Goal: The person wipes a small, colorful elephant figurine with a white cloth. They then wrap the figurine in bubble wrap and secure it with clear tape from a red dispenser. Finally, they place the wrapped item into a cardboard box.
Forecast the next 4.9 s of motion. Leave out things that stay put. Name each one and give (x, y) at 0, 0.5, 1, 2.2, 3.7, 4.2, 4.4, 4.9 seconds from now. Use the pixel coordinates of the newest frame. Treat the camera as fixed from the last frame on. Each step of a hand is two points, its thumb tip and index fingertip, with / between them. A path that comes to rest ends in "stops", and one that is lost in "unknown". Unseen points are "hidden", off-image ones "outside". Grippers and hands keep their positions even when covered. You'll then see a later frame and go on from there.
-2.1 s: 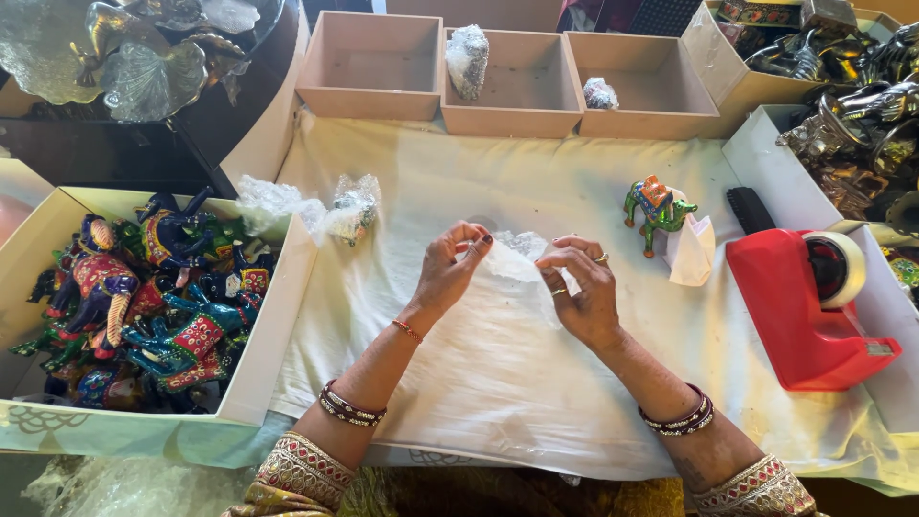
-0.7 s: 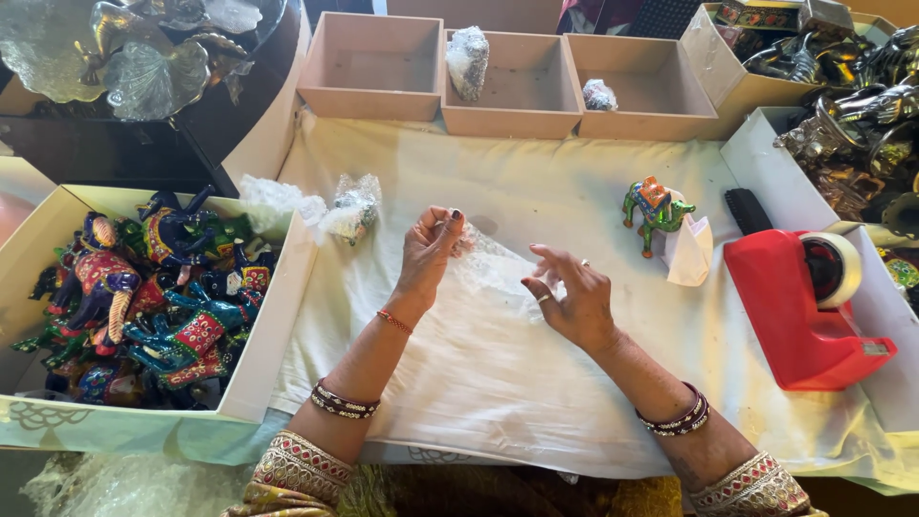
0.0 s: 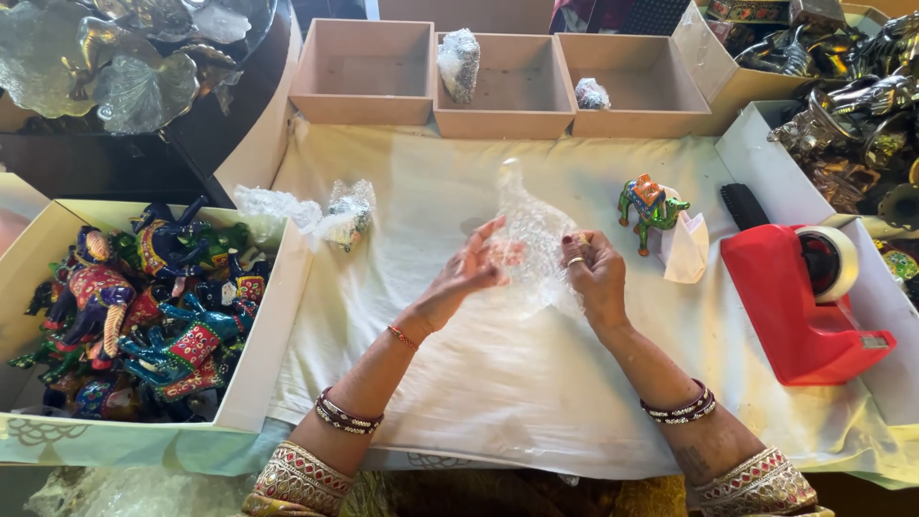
clear bubble wrap sheet: (528, 247) (504, 255) (489, 286) (519, 273) (507, 236) (481, 279) (481, 285) (505, 274)
left hand: (499, 268)/(503, 221) (452, 227)/(465, 224) (456, 238)/(459, 238) (469, 240)/(460, 214) (484, 260)/(456, 215) (485, 284)/(511, 241) (500, 298)/(514, 268) (481, 256)/(479, 254)
right hand: (567, 239)/(565, 247) (589, 227)/(584, 228) (553, 270)/(523, 256) (582, 232)/(575, 240) (559, 242)/(555, 255) (525, 302)/(516, 301) (523, 295)/(518, 300) (546, 269)/(546, 260)

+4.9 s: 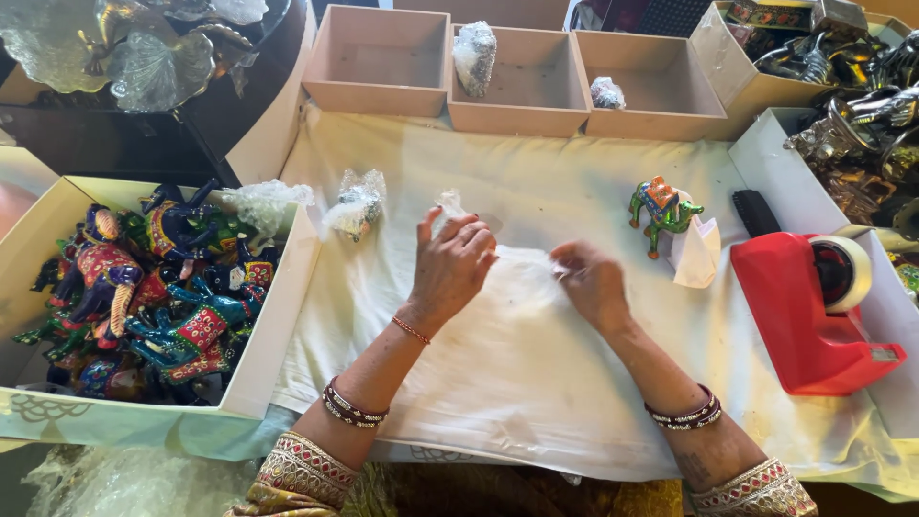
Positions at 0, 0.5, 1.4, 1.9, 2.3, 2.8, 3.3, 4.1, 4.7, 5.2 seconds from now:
clear bubble wrap sheet: (514, 270) (525, 259) (517, 265) (539, 242) (532, 256) (536, 253) (554, 256) (542, 261) (539, 274) (535, 279)
left hand: (492, 251)/(489, 249) (480, 230)/(485, 223) (481, 246)/(480, 235) (499, 257)/(493, 249) (475, 276)/(491, 271) (497, 279)/(502, 248) (508, 263)/(506, 250) (512, 269)/(515, 224) (523, 280)/(510, 270) (532, 288)/(516, 269)
right hand: (555, 266)/(556, 258) (582, 251)/(575, 236) (522, 304)/(527, 282) (611, 238)/(603, 226) (624, 252)/(600, 229) (534, 292)/(527, 265) (542, 266)/(545, 256) (551, 257)/(555, 235) (551, 260)/(549, 253) (537, 269)/(536, 262)

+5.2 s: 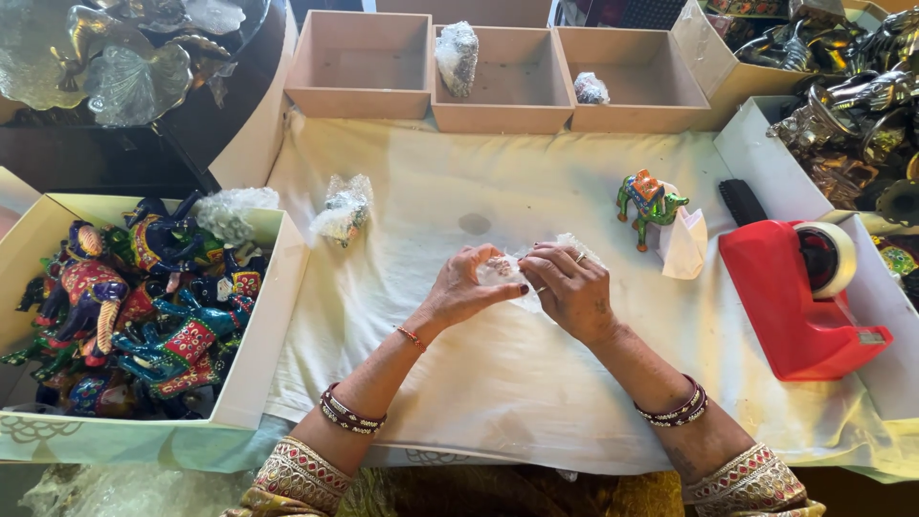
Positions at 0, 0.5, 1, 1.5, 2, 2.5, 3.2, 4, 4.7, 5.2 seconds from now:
clear bubble wrap sheet: (526, 279) (538, 276) (535, 267) (520, 261) (537, 267) (530, 265) (499, 327) (508, 345) (517, 325) (540, 350)
left hand: (523, 288)/(506, 269) (517, 302)/(498, 294) (499, 250)/(491, 257) (464, 260)/(475, 268) (515, 296)/(516, 273) (505, 266)/(494, 286) (499, 258)/(500, 256) (501, 253)/(500, 249) (472, 233)/(469, 228) (500, 260)/(497, 256)
right hand: (527, 269)/(525, 262) (559, 237)/(560, 236) (577, 227)/(569, 229) (544, 263)/(541, 252) (528, 292)/(524, 252) (563, 245)/(583, 223) (533, 264)/(535, 231) (538, 261)/(541, 258) (540, 257)/(532, 261) (522, 277)/(523, 281)

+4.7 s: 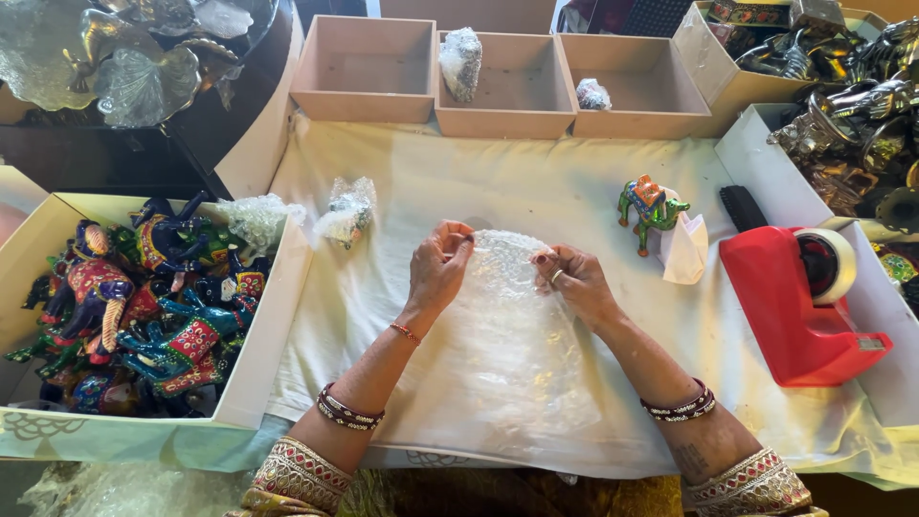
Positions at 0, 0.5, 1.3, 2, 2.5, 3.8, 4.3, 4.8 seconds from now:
clear bubble wrap sheet: (517, 327) (539, 352) (509, 298) (519, 315) (524, 320) (493, 292) (509, 277) (519, 281)
left hand: (473, 235)/(470, 231) (500, 263)/(498, 259) (462, 226)/(460, 248) (480, 247)/(469, 255) (482, 254)/(475, 255) (427, 216)/(423, 217) (509, 281)/(508, 247) (504, 309)/(485, 243)
right hand: (540, 260)/(532, 264) (521, 280)/(523, 284) (543, 262)/(545, 270) (538, 267)/(544, 272) (536, 269)/(542, 274) (562, 256)/(561, 267) (557, 256)/(560, 259) (596, 239)/(612, 225)

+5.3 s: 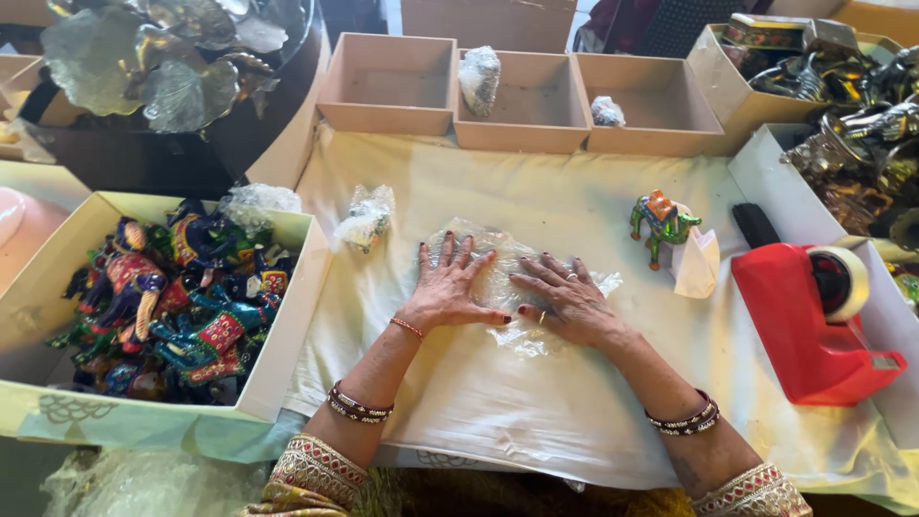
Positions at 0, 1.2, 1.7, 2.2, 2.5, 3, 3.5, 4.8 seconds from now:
green painted elephant figurine: (662, 223) (659, 219) (631, 228) (524, 276) (517, 275) (516, 287) (513, 288) (509, 291)
left hand: (505, 324)/(490, 251) (521, 317)/(519, 272) (524, 325)/(521, 272) (501, 263)/(512, 252) (498, 264)/(499, 242) (501, 273)/(498, 259) (487, 267)/(487, 254) (487, 271)/(490, 259)
right hand: (520, 314)/(513, 278) (638, 228)/(665, 200) (643, 237)/(647, 226) (550, 290)/(541, 278) (541, 301)/(537, 286) (550, 311)/(533, 302) (525, 312)/(533, 277) (545, 305)/(523, 275)

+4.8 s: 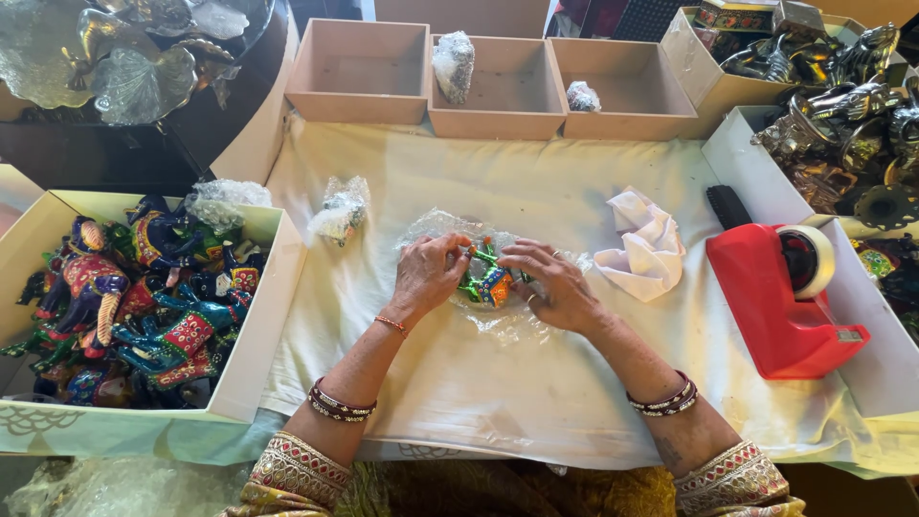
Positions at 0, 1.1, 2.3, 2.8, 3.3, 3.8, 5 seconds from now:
clear bubble wrap sheet: (488, 279) (488, 274) (514, 278) (514, 282) (516, 281) (524, 273) (515, 259)
left hand: (464, 258)/(467, 245) (423, 238)/(410, 238) (516, 310)/(529, 305) (461, 263)/(465, 251) (498, 301)/(501, 284) (494, 300)/(494, 288) (476, 288)/(485, 262)
right hand: (522, 289)/(500, 260) (523, 290)/(492, 272) (525, 284)/(508, 266) (530, 281)/(511, 267) (525, 281)/(514, 266) (494, 367)/(493, 321) (509, 281)/(513, 273)

